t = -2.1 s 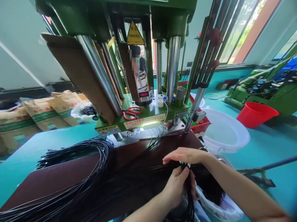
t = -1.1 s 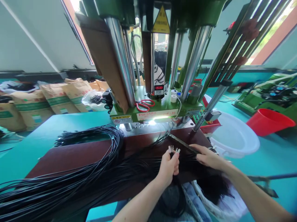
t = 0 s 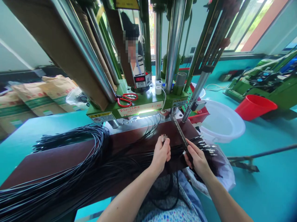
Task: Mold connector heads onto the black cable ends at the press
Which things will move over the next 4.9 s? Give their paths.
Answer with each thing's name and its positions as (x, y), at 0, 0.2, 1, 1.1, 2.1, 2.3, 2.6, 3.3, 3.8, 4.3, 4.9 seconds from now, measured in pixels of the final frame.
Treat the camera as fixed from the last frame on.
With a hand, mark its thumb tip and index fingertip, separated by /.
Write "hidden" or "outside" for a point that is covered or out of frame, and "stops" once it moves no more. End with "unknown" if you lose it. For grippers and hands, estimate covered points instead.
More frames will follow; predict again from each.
slotted metal jig bar: (181, 135) (180, 135) (180, 133) (179, 133) (175, 136) (175, 136) (173, 138) (172, 138) (170, 140) (170, 142) (168, 143)
bunch of black cables with metal plugs: (164, 146) (173, 153) (166, 149) (170, 151) (173, 154) (172, 154) (172, 155) (170, 153) (169, 154) (168, 154) (167, 157)
left hand: (172, 138)/(169, 144) (181, 147)/(176, 149) (169, 137)/(170, 141) (176, 141)/(173, 145) (174, 140)/(172, 147) (174, 140)/(172, 147) (173, 140)/(171, 148) (167, 139)/(164, 143) (165, 139)/(163, 144) (163, 137)/(159, 147) (163, 140)/(157, 150)
right hand: (188, 145)/(184, 139) (187, 145)/(184, 139) (188, 145)/(184, 139) (187, 146)/(183, 139) (186, 148)/(181, 141) (185, 149)/(179, 141) (183, 150)/(178, 143) (184, 150)/(178, 144) (182, 151)/(177, 144) stops

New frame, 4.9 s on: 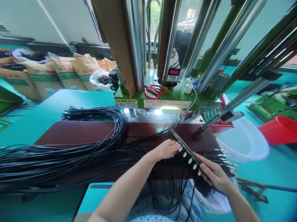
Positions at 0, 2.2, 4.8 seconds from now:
slotted metal jig bar: (187, 148) (178, 139) (178, 139)
bunch of black cables with metal plugs: (182, 161) (179, 148) (179, 148)
bunch of black cables with molded heads: (163, 131) (166, 117) (73, 111)
left hand: (184, 144)/(175, 152) (168, 126)/(167, 123) (45, 98)/(48, 109)
right hand: (200, 163)/(192, 152) (165, 97)/(165, 96) (190, 109)/(189, 113)

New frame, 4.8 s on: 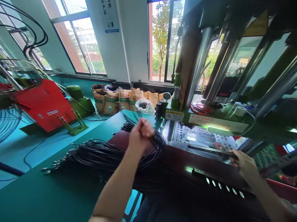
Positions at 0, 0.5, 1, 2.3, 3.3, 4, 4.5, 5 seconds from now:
slotted metal jig bar: (212, 150) (212, 160) (210, 161) hidden hidden hidden hidden hidden
bunch of black cables with metal plugs: (222, 194) (222, 194) (223, 198) (212, 151) (207, 152) stops
bunch of black cables with molded heads: (145, 128) (138, 127) hidden hidden hidden hidden hidden hidden
left hand: (142, 119)/(143, 125) (139, 119)/(140, 124) (181, 145)/(170, 153) (212, 140)/(215, 143) unknown
right hand: (232, 148)/(230, 152) (234, 172)/(230, 167) (253, 196)/(235, 186) unknown

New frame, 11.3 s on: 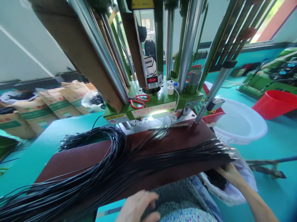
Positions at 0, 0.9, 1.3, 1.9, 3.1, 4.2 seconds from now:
bunch of black cables with metal plugs: hidden (177, 137) (173, 132) (216, 144) (242, 142) (226, 144)
right hand: (213, 164)/(212, 159) (208, 175)/(199, 167) (198, 154)/(190, 150) (219, 132)/(208, 128) (246, 137)/(232, 129) (236, 141)/(223, 137)

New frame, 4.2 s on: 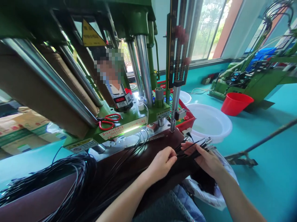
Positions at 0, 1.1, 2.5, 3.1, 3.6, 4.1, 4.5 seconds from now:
slotted metal jig bar: hidden (153, 137) (165, 149) (170, 146) (166, 146) stops
bunch of black cables with metal plugs: (190, 150) (171, 176) (167, 168) (166, 168) (165, 168) (165, 167) (153, 162)
left hand: (176, 156)/(176, 158) (173, 167)/(177, 175) (173, 167)/(172, 170) unknown
right hand: (197, 145)/(188, 143) (157, 159)/(150, 167) (174, 156)/(169, 151) (177, 157)/(174, 149) (177, 159)/(173, 150) stops

